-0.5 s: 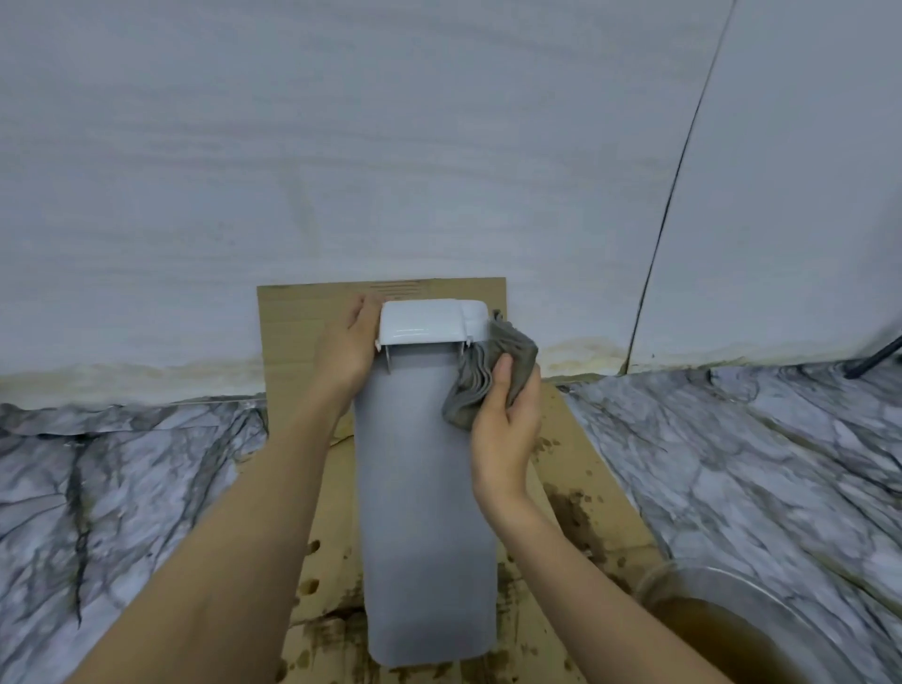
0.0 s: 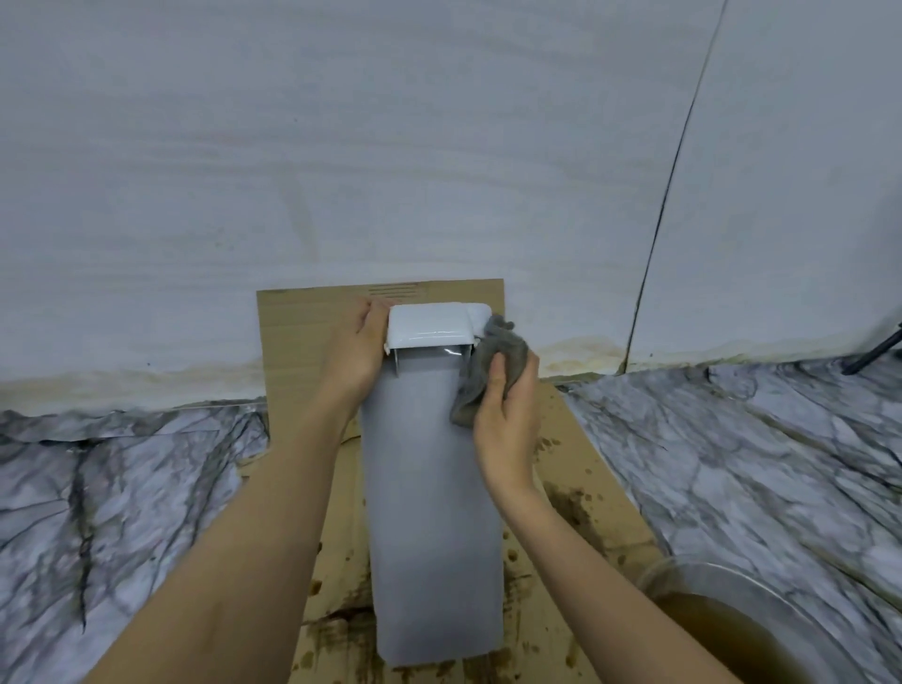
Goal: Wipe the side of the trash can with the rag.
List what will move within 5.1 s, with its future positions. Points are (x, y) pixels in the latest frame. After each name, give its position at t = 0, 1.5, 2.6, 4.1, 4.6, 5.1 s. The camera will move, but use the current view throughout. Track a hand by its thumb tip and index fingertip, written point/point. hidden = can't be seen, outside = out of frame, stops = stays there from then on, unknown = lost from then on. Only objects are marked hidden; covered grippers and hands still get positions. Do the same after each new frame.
gray rag: (489, 367) (405, 381) (392, 442) (469, 509) (478, 453) (550, 461)
translucent plastic trash can with white lid: (433, 472) (431, 472) (437, 461) (438, 451) (434, 479) (435, 550)
left hand: (382, 302)/(400, 317) (384, 297)/(398, 320) (385, 298)/(400, 311) (390, 298)/(398, 316) (380, 318)/(394, 334) (373, 443)/(396, 438)
right hand: (501, 355)/(496, 343) (397, 374)/(405, 343) (369, 477)/(368, 425) (484, 491)/(511, 458) (495, 428)/(499, 419) (548, 446)/(540, 429)

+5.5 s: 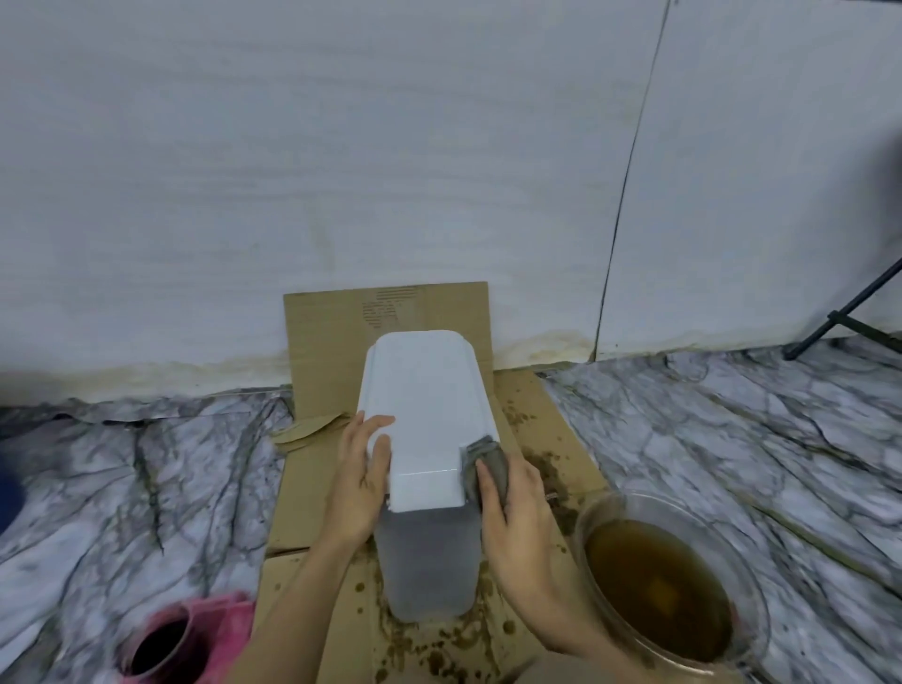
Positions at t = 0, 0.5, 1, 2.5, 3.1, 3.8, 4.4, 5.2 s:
gray rag: (483, 468) (480, 379) (411, 390) (429, 429) (441, 445) (430, 292) (449, 449) (650, 577)
left hand: (388, 440)/(401, 426) (384, 441)/(397, 424) (348, 434)/(365, 413) (371, 437)/(370, 414) (425, 441)/(418, 436) (422, 280)/(412, 266) (430, 423)/(398, 427) (636, 563)/(642, 546)
right hand: (482, 469)/(479, 460) (487, 345)/(472, 358) (386, 401)/(384, 392) (404, 437)/(395, 423) (457, 424)/(466, 421) (472, 263)/(461, 250) (471, 428)/(485, 454) (667, 579)/(682, 570)

